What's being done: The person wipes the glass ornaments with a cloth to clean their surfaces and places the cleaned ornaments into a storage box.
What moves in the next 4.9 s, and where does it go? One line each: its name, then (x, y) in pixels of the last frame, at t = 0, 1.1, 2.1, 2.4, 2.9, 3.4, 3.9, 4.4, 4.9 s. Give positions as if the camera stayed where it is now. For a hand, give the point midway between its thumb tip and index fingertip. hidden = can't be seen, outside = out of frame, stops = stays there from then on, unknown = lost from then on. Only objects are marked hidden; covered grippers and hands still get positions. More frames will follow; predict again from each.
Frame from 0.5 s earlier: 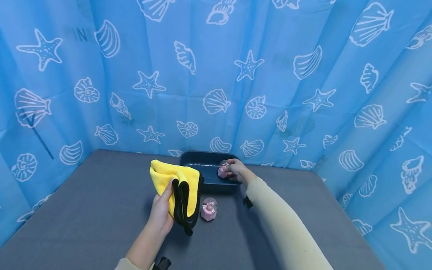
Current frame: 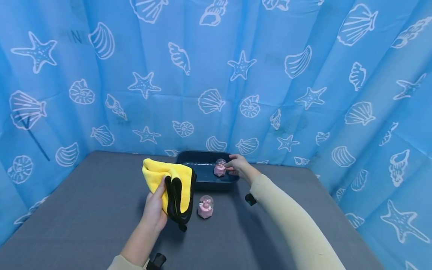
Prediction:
yellow cloth with black trim: (171, 188) (168, 188) (165, 189) (164, 188) stops
left hand: (170, 176) (166, 175) (163, 175) (162, 174) stops
right hand: (231, 161) (239, 165) (234, 173) (231, 178) (225, 184) (219, 193) (214, 198) (211, 202) (210, 207)

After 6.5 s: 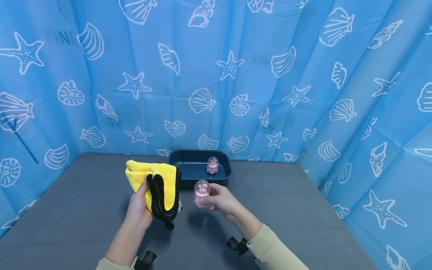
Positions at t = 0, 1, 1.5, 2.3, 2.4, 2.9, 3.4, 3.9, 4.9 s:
yellow cloth with black trim: (156, 187) (163, 188) (167, 187) (179, 189) (176, 189) (172, 192) (172, 194) (176, 189) (176, 193)
glass globe with pink base: (202, 194) (199, 188) (195, 189) (191, 193) (190, 193) (188, 196) (185, 196) (195, 189) (195, 189)
left hand: (153, 175) (159, 174) (167, 175) (190, 184) (187, 183) (176, 179) (172, 178) (181, 178) (177, 178)
right hand: (203, 194) (200, 188) (196, 190) (191, 197) (190, 195) (188, 195) (189, 195) (199, 186) (199, 184)

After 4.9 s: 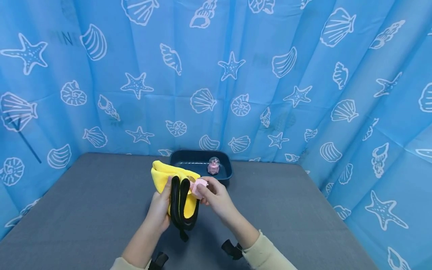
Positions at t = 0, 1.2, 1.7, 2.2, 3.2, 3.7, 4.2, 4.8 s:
yellow cloth with black trim: (178, 193) (177, 195) (178, 192) (180, 194) (181, 196) (182, 195) (186, 194) (187, 194)
glass globe with pink base: (196, 188) (198, 189) (200, 189) (198, 189) (197, 194) (200, 189) (202, 184) (205, 181)
left hand: (179, 178) (179, 181) (183, 184) (183, 180) (187, 183) (185, 182) (196, 186) (194, 191)
right hand: (200, 184) (201, 186) (205, 182) (202, 183) (197, 192) (206, 182) (207, 180) (212, 178)

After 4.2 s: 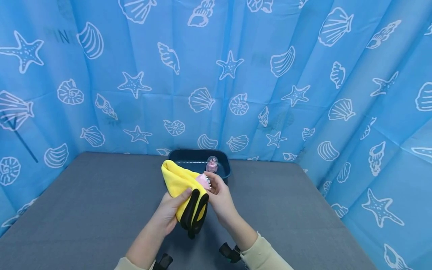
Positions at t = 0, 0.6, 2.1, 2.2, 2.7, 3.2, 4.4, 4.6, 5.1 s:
glass globe with pink base: (200, 184) (204, 180) (201, 185) (204, 184) (210, 179) (209, 184) (203, 192) (204, 192) (202, 187)
left hand: (195, 186) (193, 190) (186, 184) (186, 183) (191, 185) (180, 175) (190, 181) (186, 179) (195, 183)
right hand: (205, 180) (211, 177) (207, 178) (209, 177) (216, 173) (214, 174) (204, 184) stops

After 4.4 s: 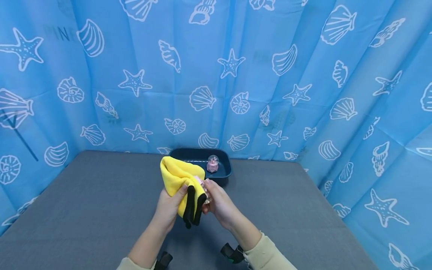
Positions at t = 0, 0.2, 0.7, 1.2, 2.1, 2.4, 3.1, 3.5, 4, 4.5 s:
left hand: (191, 181) (186, 179) (196, 183) (186, 179) (185, 177) (183, 175) (191, 180) (181, 175) (195, 181) (191, 181)
right hand: (205, 184) (207, 184) (204, 182) (202, 185) (202, 183) (207, 184) (200, 192) (201, 192) (202, 191) (202, 189)

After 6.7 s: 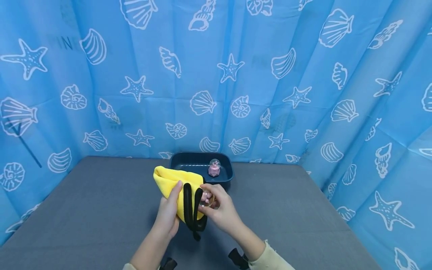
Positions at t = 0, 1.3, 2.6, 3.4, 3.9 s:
left hand: (185, 181) (189, 184) (196, 187) (187, 180) (195, 186)

